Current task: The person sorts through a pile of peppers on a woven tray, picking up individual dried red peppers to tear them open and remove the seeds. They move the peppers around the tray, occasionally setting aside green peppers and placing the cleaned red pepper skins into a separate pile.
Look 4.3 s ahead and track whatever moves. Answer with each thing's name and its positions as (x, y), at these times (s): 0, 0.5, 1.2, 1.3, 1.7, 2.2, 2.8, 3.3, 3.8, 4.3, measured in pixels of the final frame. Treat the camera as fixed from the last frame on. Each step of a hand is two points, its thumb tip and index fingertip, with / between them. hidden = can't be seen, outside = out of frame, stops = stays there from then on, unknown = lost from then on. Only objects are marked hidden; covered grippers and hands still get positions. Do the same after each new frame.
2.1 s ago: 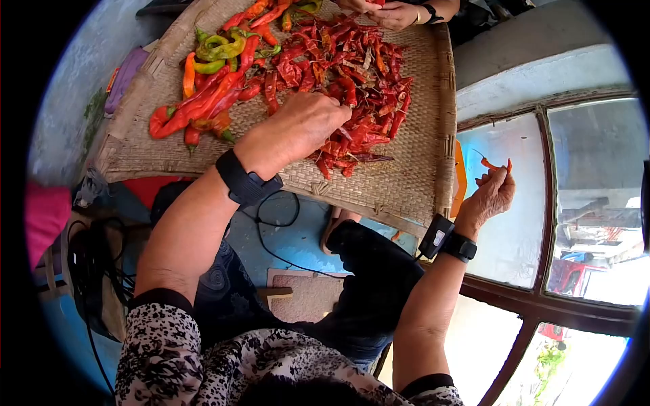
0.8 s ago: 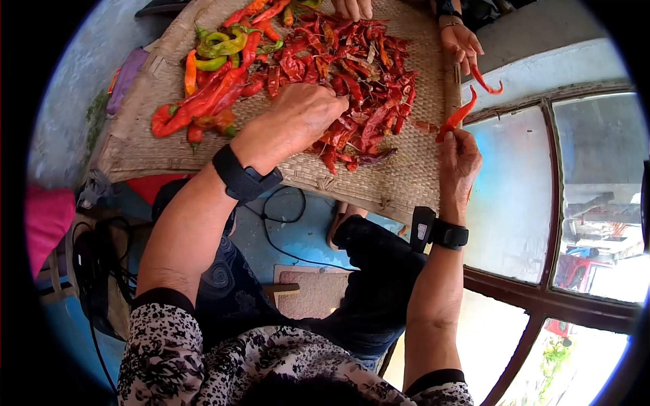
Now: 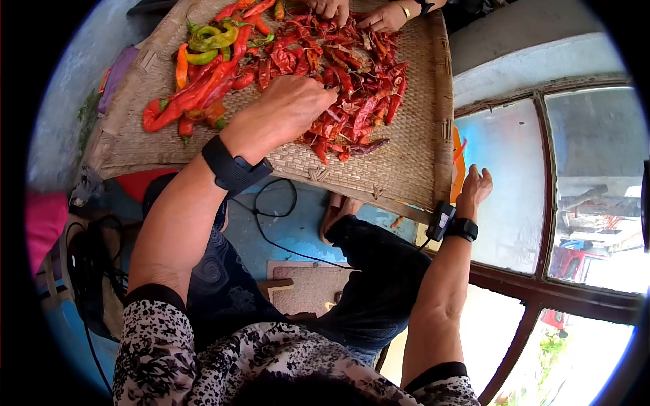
dark purple dried pepper: (367, 147) (358, 143) (391, 126) (441, 121) hidden hidden hidden hidden hidden hidden
orange dried pepper piece: hidden hidden hidden hidden hidden hidden hidden (374, 98) (458, 136) hidden
left hand: (311, 98)/(316, 98) (308, 98)/(312, 98) (306, 97)/(309, 98) (306, 94)/(308, 95) (299, 96)/(304, 97) (287, 97)/(294, 96) (307, 103)/(312, 105) (307, 106)/(316, 105) (309, 104)/(315, 105) (312, 96)/(326, 90)
right hand: (474, 164)/(481, 167) (371, 147)/(369, 138) (394, 132)/(395, 124) (439, 124)/(443, 119) (381, 118)/(390, 106) (354, 92)/(364, 78) (384, 109)/(384, 105) (369, 103)/(372, 100) (451, 133)/(467, 123) (377, 102)/(372, 89)

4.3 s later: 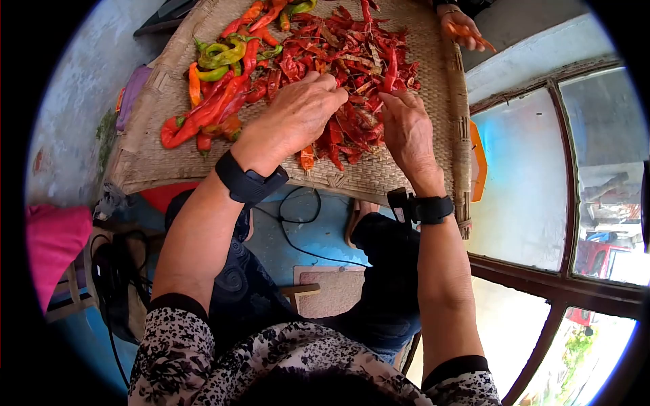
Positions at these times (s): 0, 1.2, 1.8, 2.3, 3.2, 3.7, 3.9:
left hand: (324, 104)/(337, 96) (328, 96)/(332, 92) (339, 101)/(338, 100) (307, 109)/(310, 109) (305, 113)/(313, 108) (302, 116)/(307, 112) (312, 111)/(318, 107)
right hand: (388, 105)/(383, 92) (423, 114)/(422, 110) (402, 101)/(411, 75) (355, 115)/(353, 97) (348, 80)/(371, 62) (345, 109)/(345, 87) (373, 115)/(375, 97)

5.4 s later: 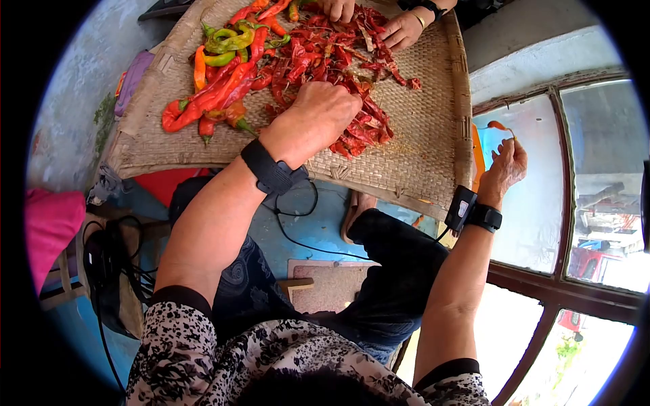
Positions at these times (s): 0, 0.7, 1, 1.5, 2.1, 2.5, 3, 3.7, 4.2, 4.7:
slender red dried pepper: hidden (372, 101) (459, 80) hidden hidden hidden hidden hidden hidden hidden
red dried pepper: hidden hidden (395, 118) (394, 118) (484, 116) hidden hidden hidden hidden hidden
brownish dried pepper: hidden hidden hidden hidden hidden hidden (375, 87) (477, 111) hidden hidden
left hand: (335, 106)/(342, 106) (333, 103)/(338, 102) (328, 103)/(335, 105) (331, 105)/(334, 110) (326, 104)/(332, 104) (323, 106)/(337, 102) (315, 107)/(318, 110) (327, 102)/(334, 99) (324, 106)/(334, 103) (323, 105)/(332, 101)
right hand: (507, 137)/(508, 135) (384, 100)/(387, 89) (457, 106)/(459, 101) (396, 121)/(403, 116) (491, 127)/(492, 126) (400, 105)/(406, 83) (380, 93)/(385, 88) (473, 112)/(466, 114) (403, 103)/(403, 95) (421, 96)/(416, 87)

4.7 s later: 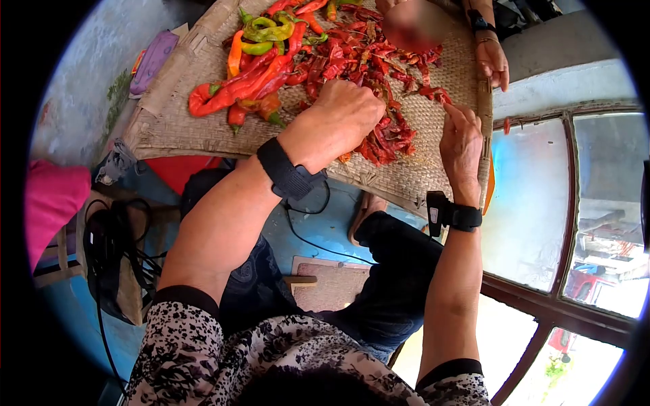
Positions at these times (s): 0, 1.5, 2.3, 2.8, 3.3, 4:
right hand: (451, 113)/(447, 103) (494, 154)/(509, 146) (454, 118)/(456, 119) (472, 145)/(475, 138) (422, 121)/(421, 118) (446, 151)/(448, 135)

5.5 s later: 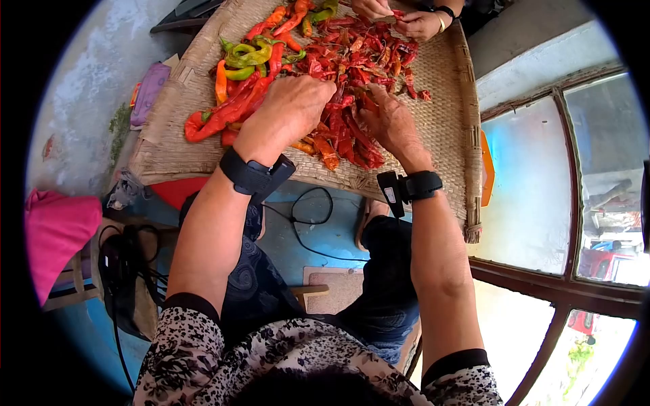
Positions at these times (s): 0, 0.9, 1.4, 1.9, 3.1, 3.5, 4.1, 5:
pale yellowish dried pepper: hidden (440, 123) (462, 121) hidden hidden hidden hidden hidden
curved orange dried pepper: hidden hidden hidden hidden (414, 135) (496, 129) hidden hidden
long orange-red dried pepper: hidden hidden hidden hidden hidden (407, 137) (396, 114) hidden
left hand: (317, 95)/(319, 95) (349, 104)/(349, 107) (361, 114)/(362, 114) (355, 114)/(357, 114) (347, 113)/(348, 113) stops
right hand: (362, 108)/(366, 84) (441, 127)/(444, 122) (461, 125)/(459, 123) (432, 134)/(430, 128) (423, 140)/(423, 129) (494, 134)/(500, 128) (417, 128)/(418, 125) (391, 129)/(393, 122)

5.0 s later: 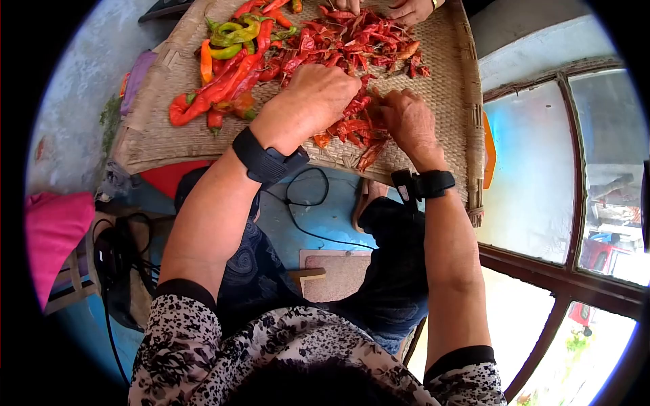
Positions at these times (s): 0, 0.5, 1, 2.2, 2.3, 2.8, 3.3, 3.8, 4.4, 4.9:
small brown dried pepper: (380, 98) (496, 115) hidden hidden hidden hidden hidden hidden hidden hidden
curled red dried pepper: hidden (386, 124) (385, 120) (494, 116) (481, 109) hidden hidden hidden hidden hidden
broad orange-red dried pepper: (370, 155) (370, 155) (370, 155) (370, 155) (370, 155) (370, 155) (370, 155) (370, 155) (417, 112) hidden
right hand: (387, 105)/(390, 98) (489, 118)/(493, 115) (394, 123)/(397, 117) (500, 125)/(501, 126) (489, 119)/(490, 117) (417, 115)/(418, 106) (417, 113)/(417, 110) (434, 135)/(436, 114) (427, 123)/(431, 120) (402, 108)/(409, 101)

